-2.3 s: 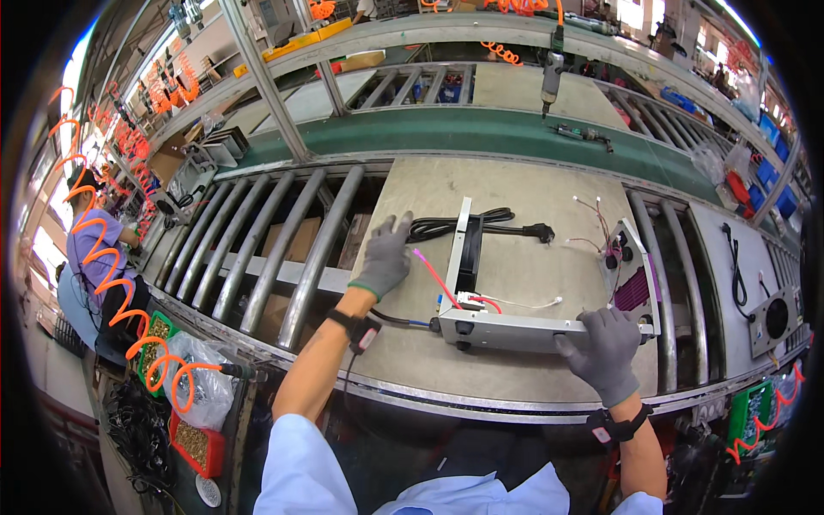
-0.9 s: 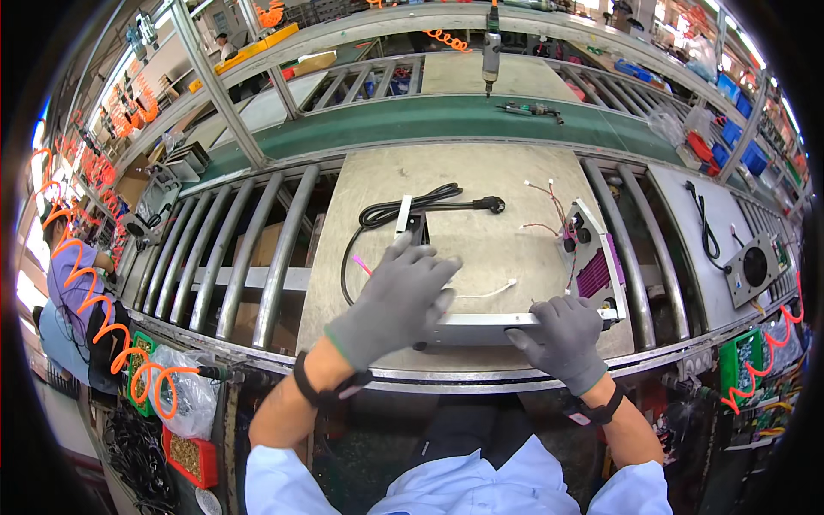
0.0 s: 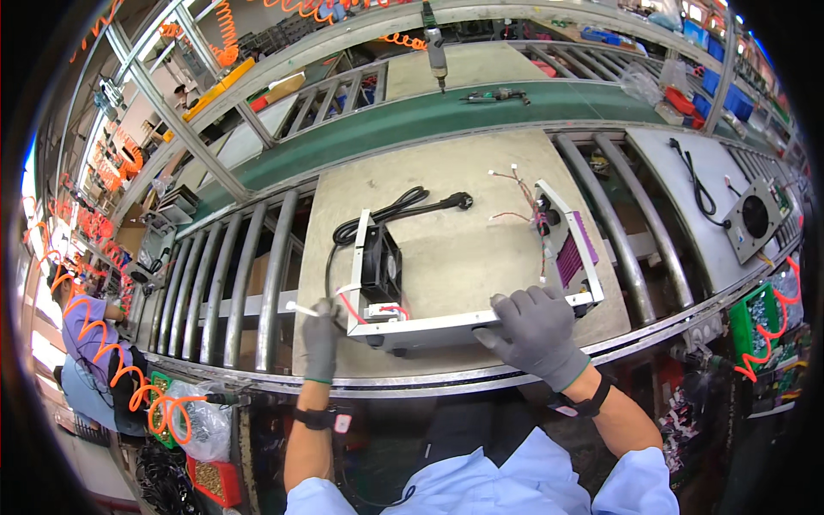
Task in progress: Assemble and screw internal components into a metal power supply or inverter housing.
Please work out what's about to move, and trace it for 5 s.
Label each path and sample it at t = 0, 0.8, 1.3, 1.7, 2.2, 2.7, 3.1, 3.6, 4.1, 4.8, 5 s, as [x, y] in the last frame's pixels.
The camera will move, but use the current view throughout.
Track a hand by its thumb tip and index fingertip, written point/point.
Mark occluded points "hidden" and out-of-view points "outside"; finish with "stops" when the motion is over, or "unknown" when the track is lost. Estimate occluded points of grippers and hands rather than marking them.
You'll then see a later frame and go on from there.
metal housing with fan, wires and purple panel: [457, 322] [466, 343] [468, 358] [468, 356] [466, 357] [464, 360] [458, 341] [464, 329] [469, 325] [467, 295] [467, 295]
left hand: [323, 302]/[335, 310] [411, 361]/[388, 326] [414, 372]/[391, 346] [416, 364]/[387, 349] [406, 368]/[390, 349] [416, 363]/[396, 347] [423, 359]/[393, 331] [419, 346]/[393, 317] [423, 345]/[392, 313] [285, 429]/[273, 423] [231, 464]/[225, 461]
right hand: [484, 333]/[501, 305] [545, 339]/[549, 332] [549, 353]/[555, 355] [552, 352]/[555, 351] [530, 367]/[550, 349] [430, 349]/[448, 334] [430, 340]/[432, 335] [427, 295]/[430, 288] [484, 305]/[481, 268] [533, 341]/[522, 325] [525, 347]/[516, 333]

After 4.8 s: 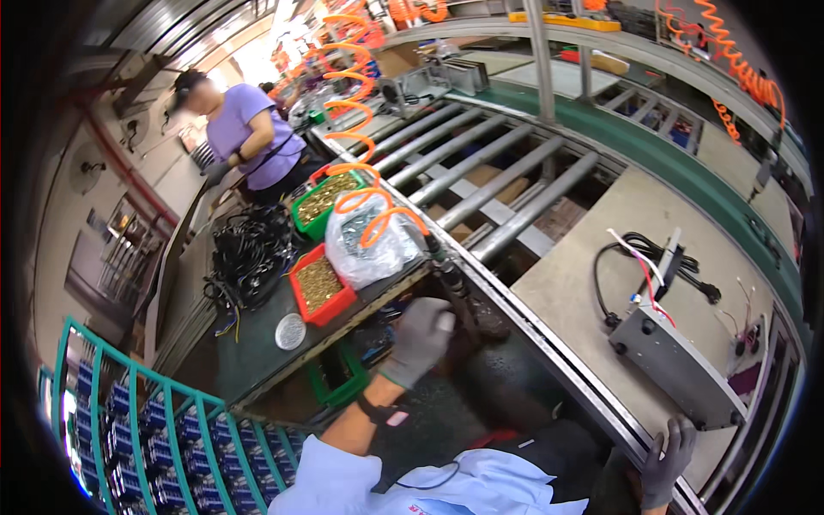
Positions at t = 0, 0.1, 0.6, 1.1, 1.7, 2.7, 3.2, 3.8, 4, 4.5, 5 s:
pneumatic screwdriver with red coiled hose: hidden hidden hidden hidden hidden hidden outside [564, 464] [548, 454] [598, 446] [598, 442]
left hand: [456, 321]/[453, 307] [354, 295]/[351, 288] [331, 288]/[329, 280] [322, 280]/[327, 275] [639, 403]/[640, 400] [619, 387]/[621, 384] [615, 416]/[613, 419] [557, 389]/[554, 398] [541, 384]/[545, 393] [333, 272]/[334, 269] [323, 278]/[320, 271]
right hand: [667, 436]/[677, 417] [654, 435]/[662, 419] [650, 427]/[657, 415] [649, 432]/[658, 420] [649, 463]/[664, 451] unknown

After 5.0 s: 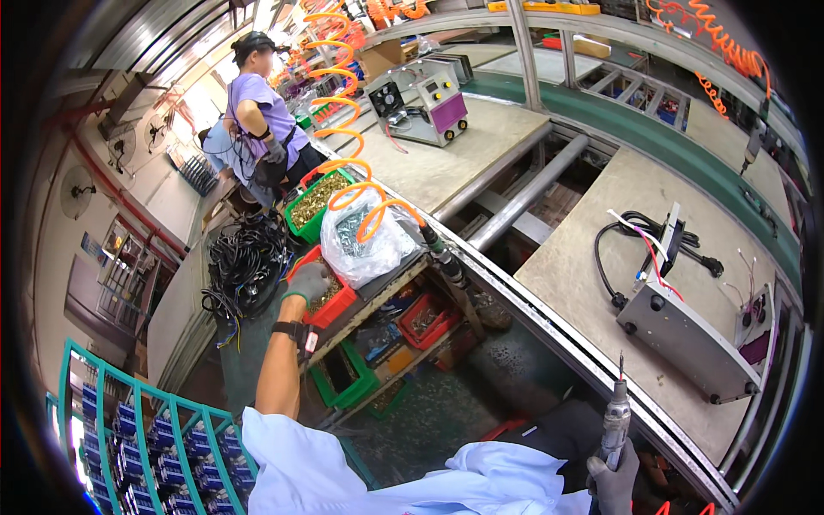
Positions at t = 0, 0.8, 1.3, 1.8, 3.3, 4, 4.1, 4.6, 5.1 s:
pneumatic screwdriver with red coiled hose: [615, 425] [621, 440] [623, 445] [639, 449] [653, 429] [677, 437] stops
left hand: [326, 278]/[323, 272] [356, 247]/[351, 240] [386, 277]/[387, 282] [633, 366]/[635, 359] [342, 244]/[338, 240] [577, 311]/[590, 304] [630, 314]/[643, 310] [731, 331]/[725, 329] [719, 346]/[712, 343]
right hand: [594, 461]/[605, 452] [598, 475]/[611, 461] [597, 475]/[611, 464] [611, 473]/[624, 464] [629, 452]/[633, 448] [651, 457]/[651, 455] stops

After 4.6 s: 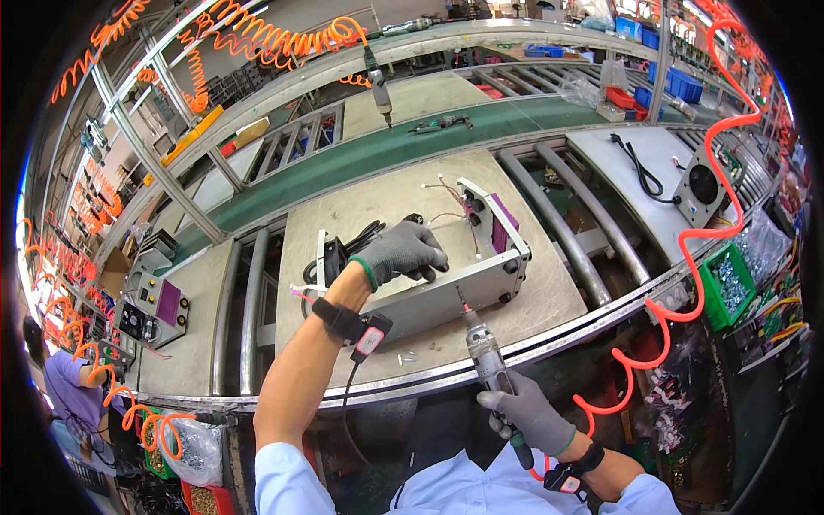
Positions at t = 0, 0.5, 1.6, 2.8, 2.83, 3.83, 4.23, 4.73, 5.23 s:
pneumatic screwdriver with red coiled hose: [491, 366] [487, 365] [508, 387] [458, 428] [457, 429] [436, 385] [427, 380] [421, 384] [416, 385]
left hand: [446, 258]/[441, 261] [453, 275]/[445, 280] [445, 342]/[443, 338] [405, 367]/[413, 375] [403, 369]/[411, 377] [389, 354]/[384, 350] [369, 280]/[371, 281] [391, 297]/[386, 300] [392, 295]/[386, 301]
right hand: [482, 398]/[488, 395] [483, 400]/[487, 397] [503, 417]/[510, 411] [459, 459]/[469, 445] [458, 460]/[468, 446] [430, 417]/[439, 411] [423, 412]/[430, 413] [418, 412]/[419, 412] [413, 407]/[411, 413]

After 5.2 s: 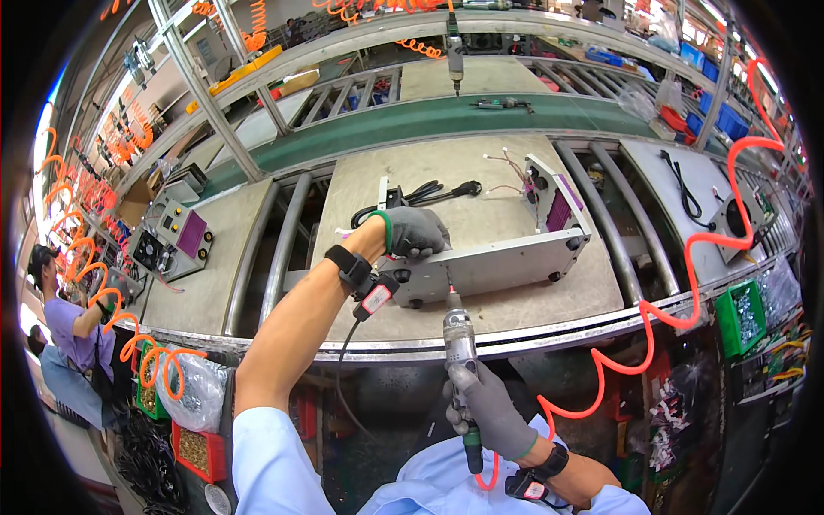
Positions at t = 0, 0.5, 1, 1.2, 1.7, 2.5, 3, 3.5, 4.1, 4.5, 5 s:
pneumatic screwdriver with red coiled hose: [461, 348] [525, 370] [502, 385] [495, 388] [493, 383] [472, 359] [459, 362] [460, 364] [459, 363] [458, 360] [519, 368]
left hand: [448, 253]/[440, 258] [479, 319]/[480, 316] [463, 306]/[468, 311] [457, 312]/[460, 322] [451, 325]/[447, 320] [443, 224]/[441, 225] [421, 263]/[425, 263] [435, 287]/[427, 285] [440, 287]/[434, 281] [442, 283]/[438, 283] [498, 284]/[494, 282]
right hand: [456, 370]/[449, 377] [517, 398]/[521, 399] [494, 416]/[502, 409] [489, 419]/[496, 411] [486, 412]/[491, 409] [465, 383]/[469, 383] [450, 386]/[452, 390] [455, 389]/[455, 392] [456, 386]/[454, 394] [454, 380]/[451, 391] [512, 397]/[515, 397]

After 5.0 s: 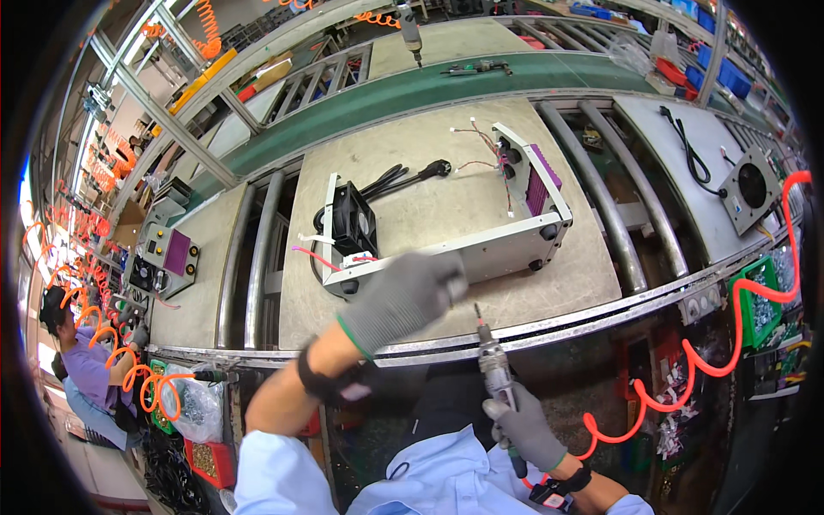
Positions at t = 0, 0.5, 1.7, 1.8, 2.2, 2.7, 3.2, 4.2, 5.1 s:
metal housing with fan, wires and purple panel: [451, 251] [451, 251] [451, 251] [451, 251] [451, 251] [451, 251] [451, 251] [451, 251] [430, 254]
pneumatic screwdriver with red coiled hose: [496, 371] [496, 382] [506, 356] [504, 355] [506, 353] [501, 352] [502, 358] [505, 361] hidden
left hand: [459, 285]/[454, 282] [458, 305]/[460, 306] [422, 318]/[422, 312] [423, 318]/[423, 311] [446, 198]/[451, 193] [474, 254]/[472, 255] [482, 271]/[480, 272] [482, 222]/[463, 230] [420, 302]/[412, 292]
right hand: [487, 404]/[494, 401] [486, 415]/[497, 407] [497, 388]/[503, 386] [497, 386]/[503, 383] [496, 381]/[502, 381] [493, 383]/[499, 381] [492, 387]/[498, 383] [500, 402]/[506, 387] [698, 321]/[701, 308]

